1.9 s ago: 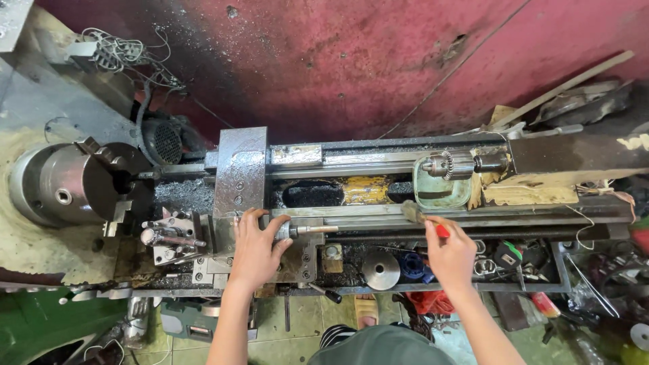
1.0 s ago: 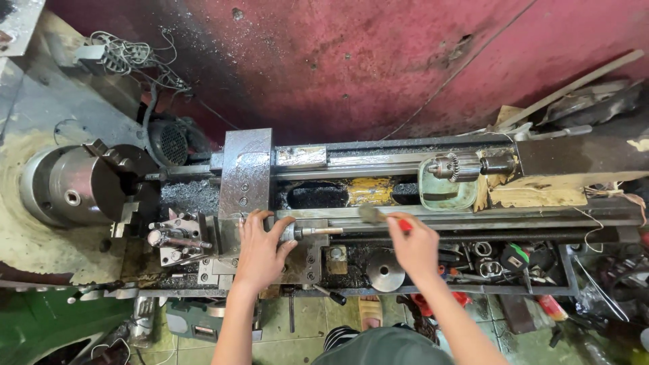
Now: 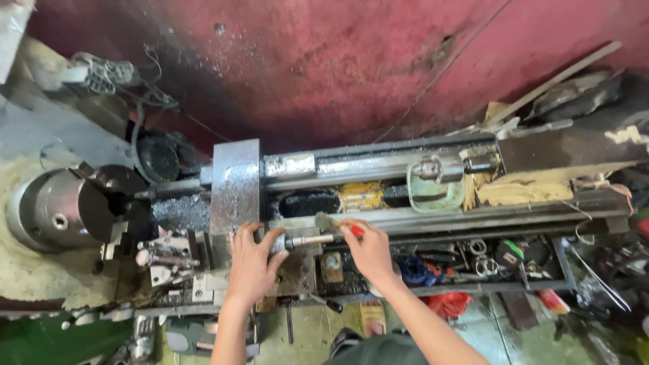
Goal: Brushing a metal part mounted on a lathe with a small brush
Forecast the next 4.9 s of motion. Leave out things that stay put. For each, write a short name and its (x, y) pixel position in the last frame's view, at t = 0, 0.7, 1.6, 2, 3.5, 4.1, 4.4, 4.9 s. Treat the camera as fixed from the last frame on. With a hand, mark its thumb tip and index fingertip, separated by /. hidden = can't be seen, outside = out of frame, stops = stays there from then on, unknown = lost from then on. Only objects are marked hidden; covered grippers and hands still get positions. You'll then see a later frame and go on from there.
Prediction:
small brush with red-tipped handle: (339, 226) (411, 229) (412, 227) (365, 233) (346, 210) (390, 219) (340, 226) (397, 219)
right hand: (344, 228)/(339, 225) (413, 237)/(413, 237) (418, 232)/(416, 227) (366, 240)/(365, 232) (349, 214)/(347, 210) (389, 219)/(389, 220) (343, 230)/(342, 231) (401, 222)/(398, 219)

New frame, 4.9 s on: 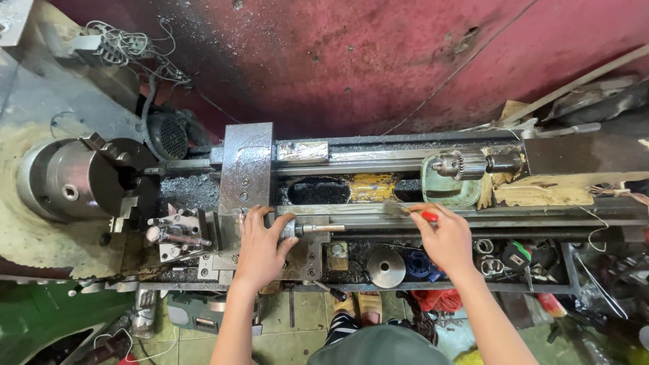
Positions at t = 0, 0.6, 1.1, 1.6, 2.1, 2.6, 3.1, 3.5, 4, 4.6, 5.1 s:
small brush with red-tipped handle: (410, 213) (360, 216) (407, 219) (369, 219) (356, 217) (413, 212) (374, 217) (364, 213) (353, 214) (362, 209) (410, 213)
right hand: (414, 215)/(411, 213) (363, 222)/(360, 217) (407, 223)/(407, 224) (366, 224)/(367, 223) (358, 220)/(356, 219) (415, 214)/(414, 214) (375, 219)/(374, 217) (366, 217)/(362, 214) (356, 219)/(355, 219) (366, 215)/(361, 211) (410, 210)/(411, 212)

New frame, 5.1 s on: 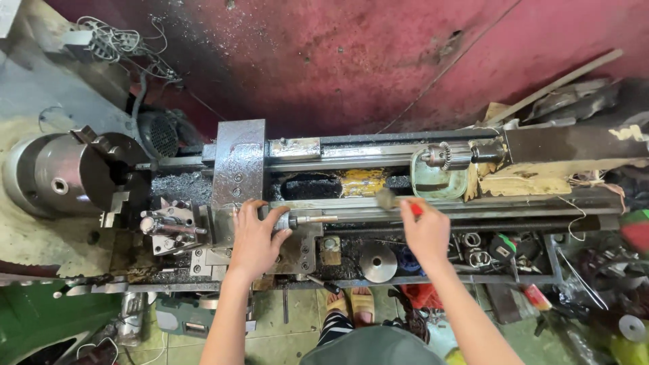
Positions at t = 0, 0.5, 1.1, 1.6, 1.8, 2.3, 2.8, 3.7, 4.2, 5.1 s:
small brush with red-tipped handle: (400, 204) (397, 211) (380, 211) (367, 208) (405, 209) (389, 209) (389, 208) (392, 209) (347, 209) (325, 202)
right hand: (400, 201)/(400, 203) (401, 212)/(400, 211) (381, 209)/(382, 210) (365, 206)/(368, 208) (407, 208)/(408, 208) (388, 208)/(389, 211) (391, 205)/(393, 207) (394, 207)/(395, 208) (350, 208)/(349, 209) (333, 201)/(330, 199)

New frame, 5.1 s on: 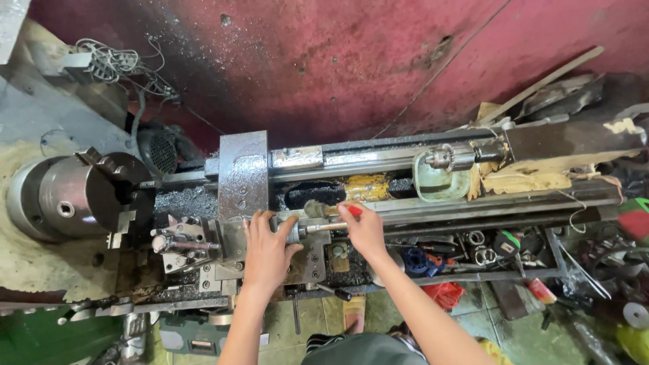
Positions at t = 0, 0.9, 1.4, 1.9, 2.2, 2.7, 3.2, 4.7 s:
small brush with red-tipped handle: (333, 211) (362, 219) (411, 216) (375, 219) (360, 219) (392, 224) (329, 243) (324, 240)
right hand: (340, 209)/(337, 207) (363, 220)/(362, 223) (412, 217)/(413, 216) (373, 222)/(377, 222) (360, 223)/(361, 223) (407, 229)/(399, 225) (334, 253)/(331, 242) (328, 252)/(326, 242)

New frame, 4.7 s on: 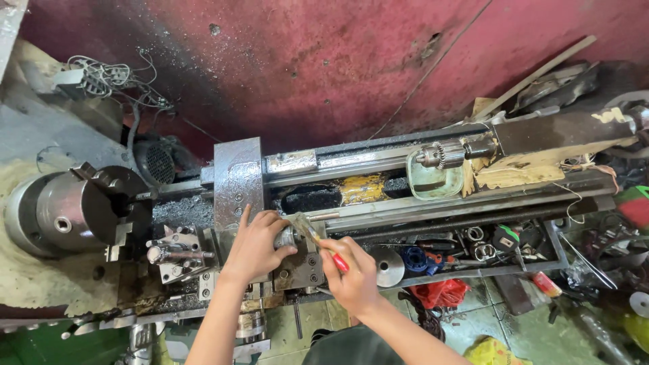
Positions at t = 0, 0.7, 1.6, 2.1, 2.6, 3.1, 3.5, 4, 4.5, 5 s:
small brush with red-tipped handle: (318, 241) (319, 248) (330, 264) (344, 264) (347, 239) (332, 237) (316, 258) (332, 230) (342, 225) (332, 239)
left hand: (297, 251)/(288, 223) (289, 250)/(284, 225) (289, 250)/(286, 224) (295, 255)/(291, 237) (299, 248)/(293, 222) (301, 252)/(290, 224) (292, 256)/(288, 223) (300, 253)/(290, 224) (298, 246)/(290, 225) (299, 248)/(286, 230)
right hand: (322, 253)/(321, 243) (317, 257)/(319, 248) (332, 273)/(330, 269) (351, 272)/(346, 264) (362, 246)/(353, 242) (344, 242)/(337, 239) (312, 262)/(312, 258) (340, 232)/(334, 232) (354, 229)/(346, 230) (340, 243)/(335, 238)

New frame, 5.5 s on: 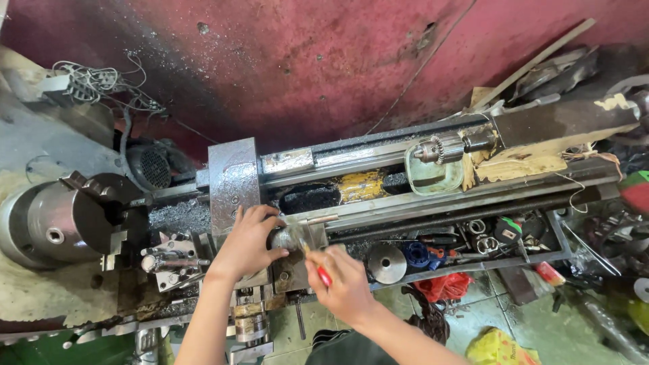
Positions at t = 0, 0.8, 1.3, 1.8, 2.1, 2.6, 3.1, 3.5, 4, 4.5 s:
small brush with red-tipped handle: (310, 257) (317, 269) (320, 250) (329, 267) (329, 274) (327, 246) (339, 259) (349, 269) (341, 251) (343, 258)
right hand: (306, 265)/(308, 260) (315, 284)/(316, 277) (322, 269)/(320, 257) (330, 286)/(330, 276) (332, 293)/(329, 284) (330, 268)/(331, 256) (348, 270)/(344, 262) (354, 273)/(349, 268) (348, 263)/(343, 252) (345, 262)/(341, 257)

